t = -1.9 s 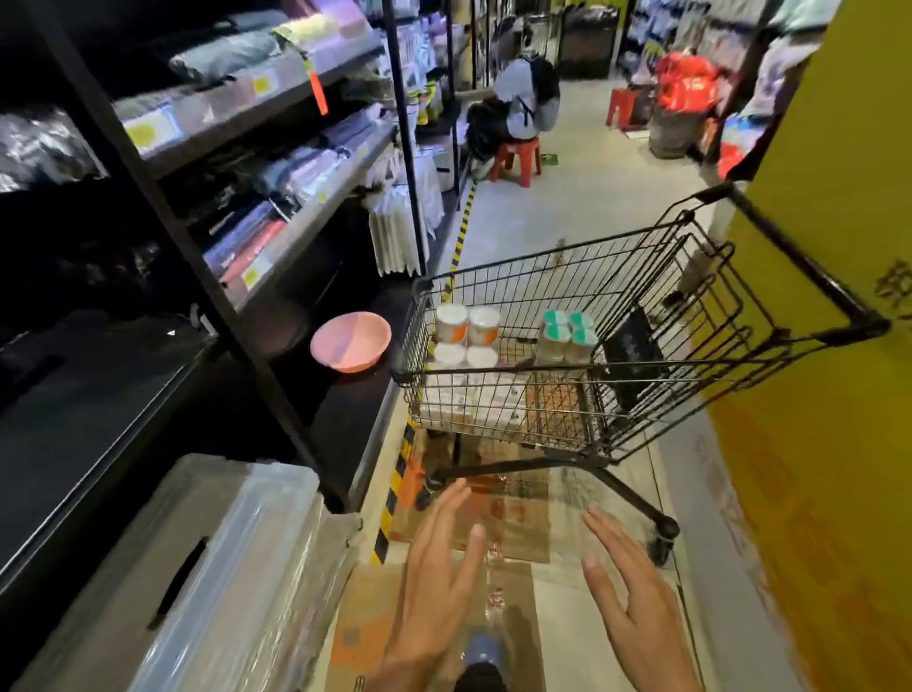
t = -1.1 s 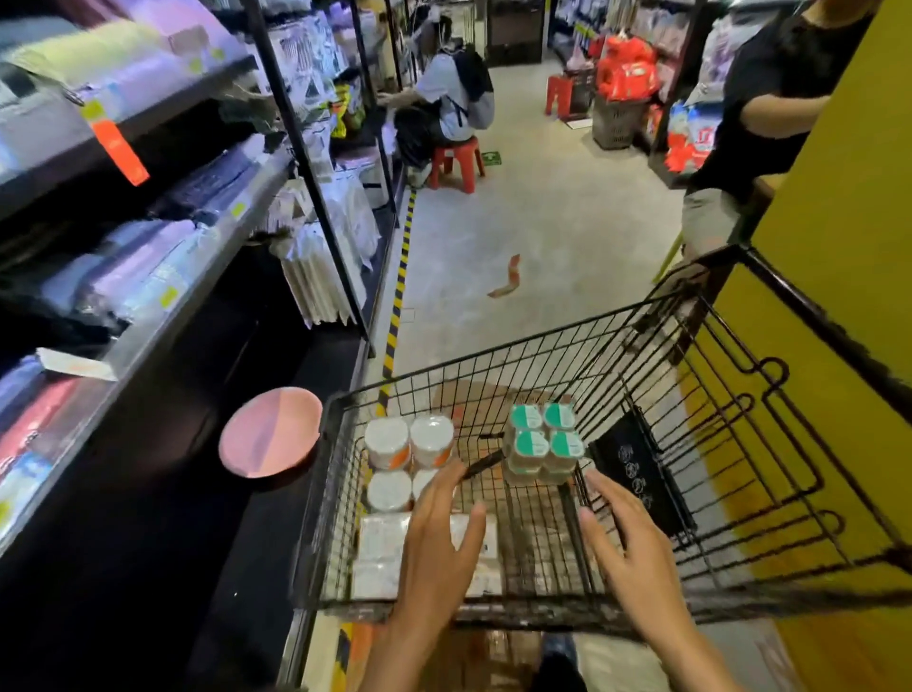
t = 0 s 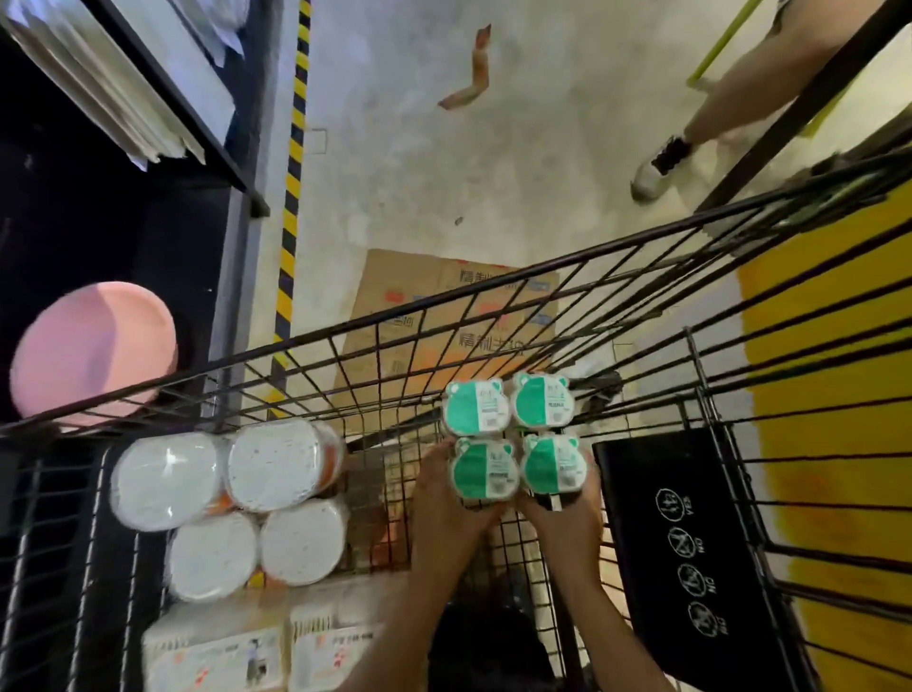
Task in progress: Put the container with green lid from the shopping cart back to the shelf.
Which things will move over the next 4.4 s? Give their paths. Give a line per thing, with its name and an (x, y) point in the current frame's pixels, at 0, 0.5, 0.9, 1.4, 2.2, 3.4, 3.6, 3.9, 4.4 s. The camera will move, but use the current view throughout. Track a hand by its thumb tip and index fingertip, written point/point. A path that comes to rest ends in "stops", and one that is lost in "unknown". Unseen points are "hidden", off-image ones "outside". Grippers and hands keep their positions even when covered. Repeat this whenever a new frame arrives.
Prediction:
green-lidded toothpick container: (483, 471) (475, 490) (423, 532) outside hidden hidden hidden hidden hidden
green-lidded toothpick container: (553, 467) (553, 479) (540, 510) outside hidden hidden hidden hidden hidden
left hand: (522, 495)/(467, 442) (522, 522)/(454, 463) (485, 580)/(413, 504) unknown
right hand: (509, 495)/(566, 444) (510, 509)/(567, 461) (473, 553)/(535, 470) outside unknown

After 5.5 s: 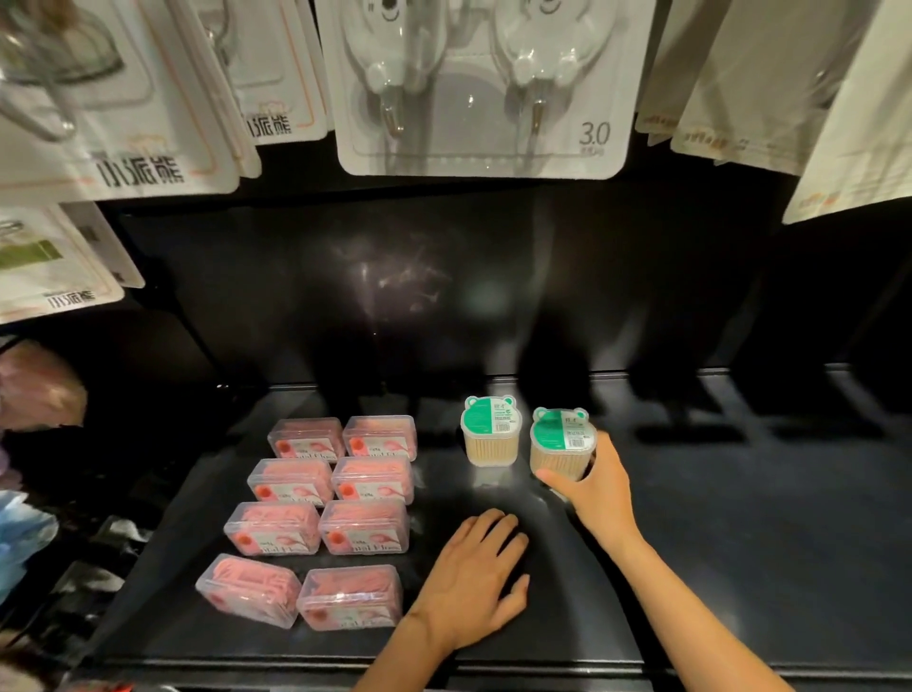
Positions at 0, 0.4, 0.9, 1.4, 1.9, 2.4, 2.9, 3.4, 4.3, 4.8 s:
left hand: (526, 586)/(524, 547) (527, 587)/(525, 552) (527, 582)/(526, 553) outside unknown
right hand: (536, 477)/(569, 436) (534, 459)/(562, 439) (569, 483)/(595, 448) outside unknown

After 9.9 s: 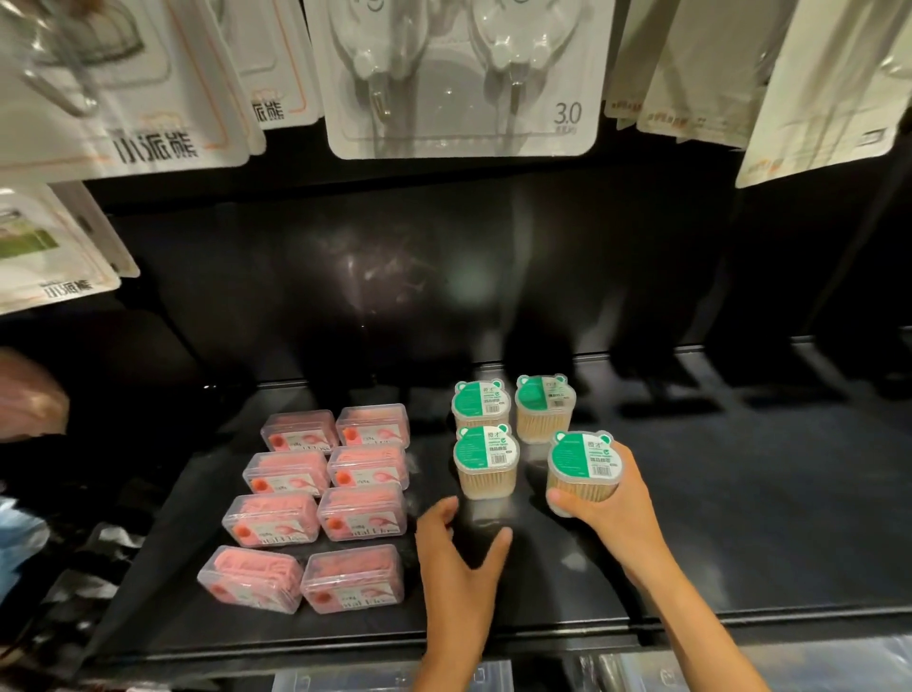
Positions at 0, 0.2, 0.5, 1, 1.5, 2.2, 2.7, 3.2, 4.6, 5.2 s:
green-lidded toothpick container: (584, 467) (581, 465) (576, 468) (570, 468) (561, 457) stops
left hand: (506, 532)/(460, 494) (536, 571)/(530, 538) (528, 598)/(523, 565) (530, 604)/(528, 566) (525, 599)/(527, 566) (522, 608)/(530, 577) (619, 622)/(623, 577) unknown
right hand: (552, 504)/(588, 441) (552, 503)/(583, 442) (545, 505)/(573, 446) (544, 505)/(578, 452) (537, 490)/(575, 437) (537, 494)/(578, 445) outside unknown

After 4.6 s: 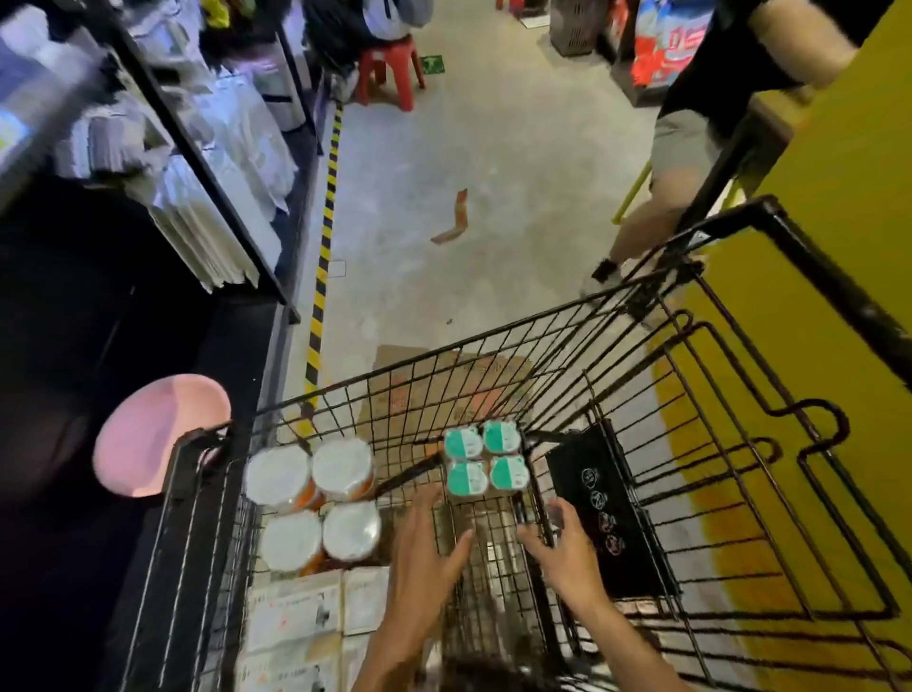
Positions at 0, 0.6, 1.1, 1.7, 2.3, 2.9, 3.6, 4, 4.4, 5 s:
green-lidded toothpick container: (467, 479) (466, 479) (459, 488) (444, 479) (363, 539) hidden hidden hidden hidden hidden
green-lidded toothpick container: (509, 474) (510, 476) (504, 484) (510, 479) (465, 489) hidden hidden hidden hidden hidden
left hand: (475, 531)/(435, 478) (478, 490)/(450, 472) (479, 502)/(444, 473) (473, 488)/(432, 464) (423, 543)/(335, 512) unknown
right hand: (516, 531)/(546, 498) (489, 498)/(519, 471) (478, 500)/(511, 474) (484, 500)/(515, 467) (425, 544)/(453, 461) unknown

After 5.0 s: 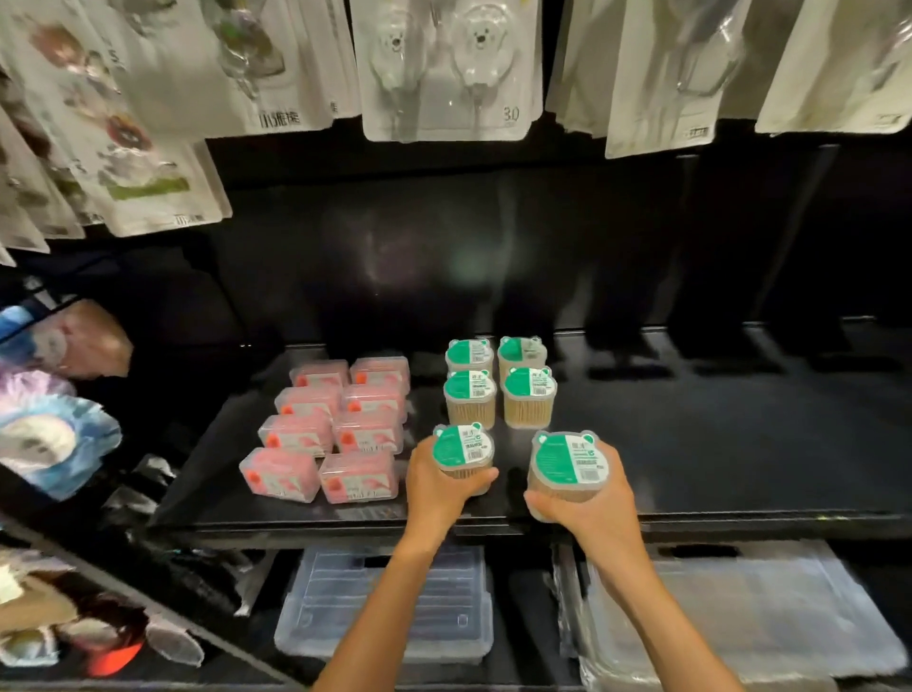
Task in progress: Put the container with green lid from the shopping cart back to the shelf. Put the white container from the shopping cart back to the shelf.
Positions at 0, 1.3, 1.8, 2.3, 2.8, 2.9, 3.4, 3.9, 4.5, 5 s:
green-lidded toothpick container: (567, 468) (552, 461) (543, 450) (543, 447) (537, 435) (536, 435) (533, 433) (545, 441) hidden hidden
left hand: (496, 477)/(473, 449) (454, 514)/(437, 481) (454, 524)/(452, 519) (454, 520)/(451, 523) (453, 522)/(450, 524) (453, 522)/(450, 524) (451, 524)/(452, 525) (613, 570)/(620, 528) unknown
right hand: (528, 504)/(572, 438) (517, 496)/(561, 440) (516, 485)/(562, 435) (521, 486)/(559, 445) (516, 468)/(551, 434) (515, 466)/(552, 433) (514, 470)/(556, 427) (705, 631)/(715, 586) unknown

